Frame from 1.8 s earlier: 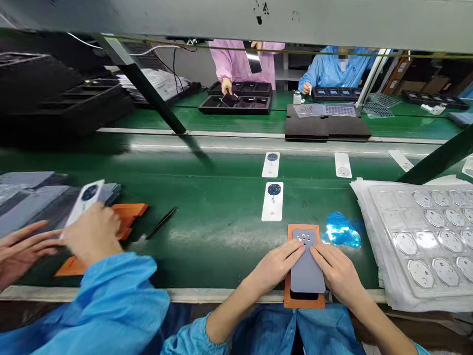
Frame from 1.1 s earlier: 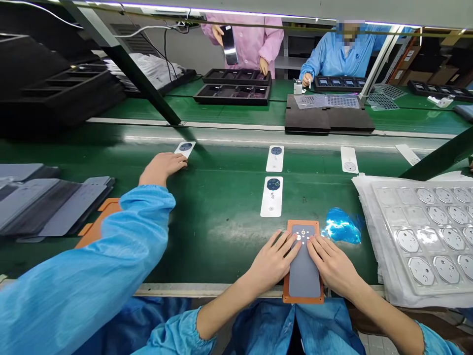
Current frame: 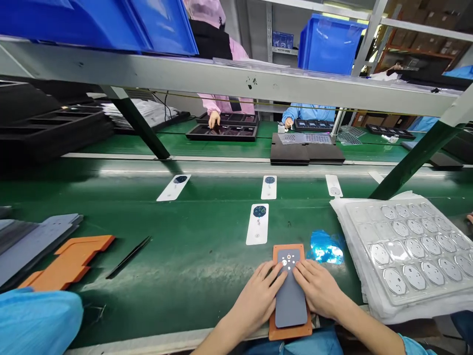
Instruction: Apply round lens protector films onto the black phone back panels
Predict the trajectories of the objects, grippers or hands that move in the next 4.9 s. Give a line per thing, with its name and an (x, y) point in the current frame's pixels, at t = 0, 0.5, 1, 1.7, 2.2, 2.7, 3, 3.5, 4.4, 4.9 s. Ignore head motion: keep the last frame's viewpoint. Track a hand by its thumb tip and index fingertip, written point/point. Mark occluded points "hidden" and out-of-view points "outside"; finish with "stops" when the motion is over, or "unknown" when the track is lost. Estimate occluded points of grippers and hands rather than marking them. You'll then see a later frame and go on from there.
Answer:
white phone back panel with grey inner side: (290, 288) (329, 247) (305, 215) (324, 186) stops
white phone back panel with grey inner side: (269, 186) (269, 186) (269, 186) (277, 184) (292, 239) (265, 238) (251, 238) (244, 243) (273, 255) (285, 255)
round white lens protector film: (380, 254) (380, 254) (380, 254) (380, 254) (380, 254) (381, 252) (331, 250) (288, 262) (289, 262) hidden
left hand: (271, 291)/(289, 272) (302, 262)/(302, 266) (284, 235)/(283, 232) (264, 224)/(267, 225) (274, 243)/(280, 238) unknown
right hand: (301, 286)/(291, 270) (323, 255)/(312, 250) (296, 224)/(299, 219) (272, 186)/(280, 182) (316, 248)/(311, 239) (380, 257)/(382, 245) (341, 255)/(331, 243) (291, 273)/(286, 265) (290, 251)/(286, 251) (293, 249)/(288, 250)

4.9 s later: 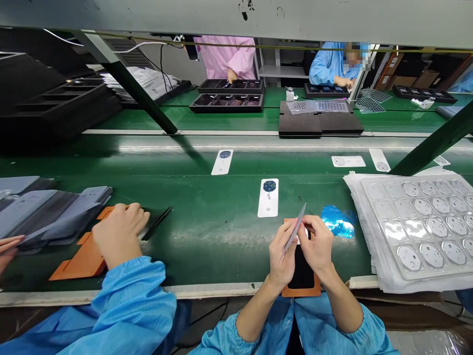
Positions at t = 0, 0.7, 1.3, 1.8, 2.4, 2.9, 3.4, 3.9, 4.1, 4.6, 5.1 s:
white phone back panel with grey inner side: (295, 229) (298, 247) (300, 255) (299, 253) (322, 233) (308, 198) (340, 164) stops
white phone back panel with grey inner side: (222, 162) (222, 162) (222, 162) (222, 162) (222, 162) (222, 162) (247, 157) (273, 153) (275, 171) (255, 223) (246, 226)
round white lens protector film: (409, 257) (409, 257) (409, 257) (409, 257) (409, 257) (409, 257) (409, 257) (412, 256) (415, 257) (310, 233) (297, 235)
left hand: (296, 238)/(299, 222) (292, 250)/(299, 237) (288, 252)/(300, 243) (285, 261)/(297, 245) (298, 240)/(298, 244) (288, 208)/(289, 211) (261, 161)/(245, 155) (268, 153)/(258, 149) (264, 165)/(262, 165) (261, 226)/(256, 215) (256, 230)/(251, 225)
right hand: (303, 224)/(298, 225) (329, 240)/(320, 230) (314, 253)/(303, 242) (315, 260)/(302, 243) (324, 239)/(320, 234) (297, 209)/(301, 203) (315, 243)/(310, 232) (419, 260)/(415, 249) (416, 261)/(415, 251) (314, 236)/(310, 232) (302, 230)/(303, 228)

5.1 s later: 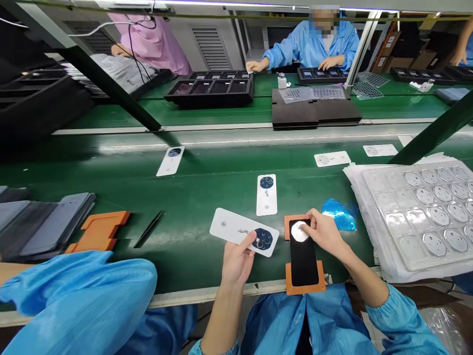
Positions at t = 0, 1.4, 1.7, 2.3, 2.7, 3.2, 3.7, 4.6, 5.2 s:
white phone back panel with grey inner side: (245, 232) (261, 224) (284, 230) (296, 226) (297, 235) (299, 234) (272, 225) (305, 249) (304, 253)
left hand: (256, 231)/(250, 226) (272, 222)/(267, 217) (288, 230)/(294, 225) (298, 237)/(299, 220) (305, 241)/(301, 220) (306, 243)/(303, 222) (280, 233)/(278, 220) (291, 247)/(300, 237) (293, 253)/(299, 239)
right hand: (303, 227)/(304, 225) (302, 236)/(299, 231) (300, 226)/(297, 224) (304, 224)/(298, 222) (305, 223)/(298, 222) (305, 224)/(299, 226) (346, 218)/(345, 221) (319, 251)/(307, 242) (317, 256)/(304, 239)

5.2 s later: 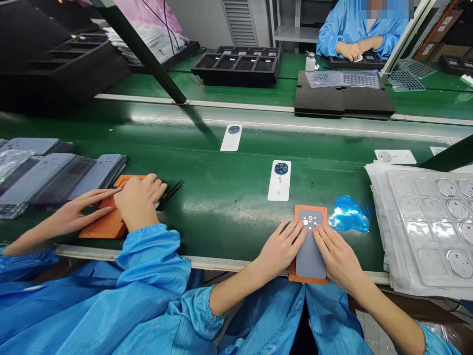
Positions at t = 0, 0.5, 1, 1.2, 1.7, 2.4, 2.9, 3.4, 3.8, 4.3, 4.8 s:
white phone back panel with grey inner side: (279, 180) (279, 180) (279, 180) (279, 180) (279, 180) (278, 178) (276, 195) (274, 215) (272, 234) (288, 223) (275, 214)
white phone back panel with grey inner side: (310, 245) (343, 233) (345, 225) (344, 212) (343, 199) (352, 138) stops
round white lens protector film: (459, 263) (459, 263) (459, 263) (459, 263) (459, 263) (459, 263) (471, 260) (354, 227) (311, 223) stops
left hand: (299, 242)/(307, 230) (308, 234)/(307, 213) (312, 227)/(311, 230) (311, 221)/(311, 222) (316, 207)/(316, 211) (285, 188)/(275, 172) unknown
right hand: (324, 250)/(313, 230) (336, 239)/(328, 231) (331, 229)/(328, 218) (317, 222)/(318, 213) (321, 208)/(321, 203) (378, 250)/(370, 233) (456, 265)/(463, 248) (355, 230)/(350, 226) (317, 231)/(307, 224) (311, 236)/(305, 227) (311, 235)/(304, 227)

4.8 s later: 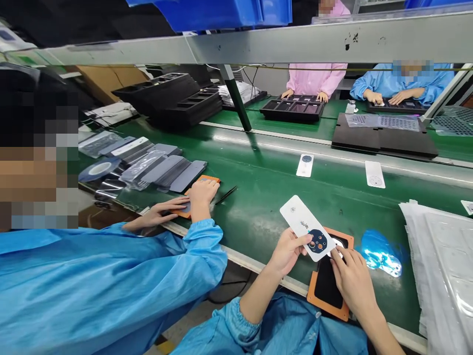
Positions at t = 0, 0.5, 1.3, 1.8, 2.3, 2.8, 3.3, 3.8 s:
white phone back panel with grey inner side: (307, 228) (298, 224) (324, 231) (334, 235) (336, 237) (318, 221) (337, 266) (334, 269)
left hand: (315, 236)/(312, 231) (309, 228)/(304, 220) (326, 233)/(333, 230) (335, 243)/(338, 230) (336, 250)/(342, 233) (317, 228)/(323, 223) (325, 261)/(338, 255) (323, 266)/(334, 254)
right hand: (335, 259)/(330, 249) (338, 257)/(330, 250) (340, 236)/(336, 236) (342, 235)/(337, 232) (343, 235)/(339, 236) (395, 255)/(393, 259) (354, 272)/(341, 257) (351, 273)/(337, 254)

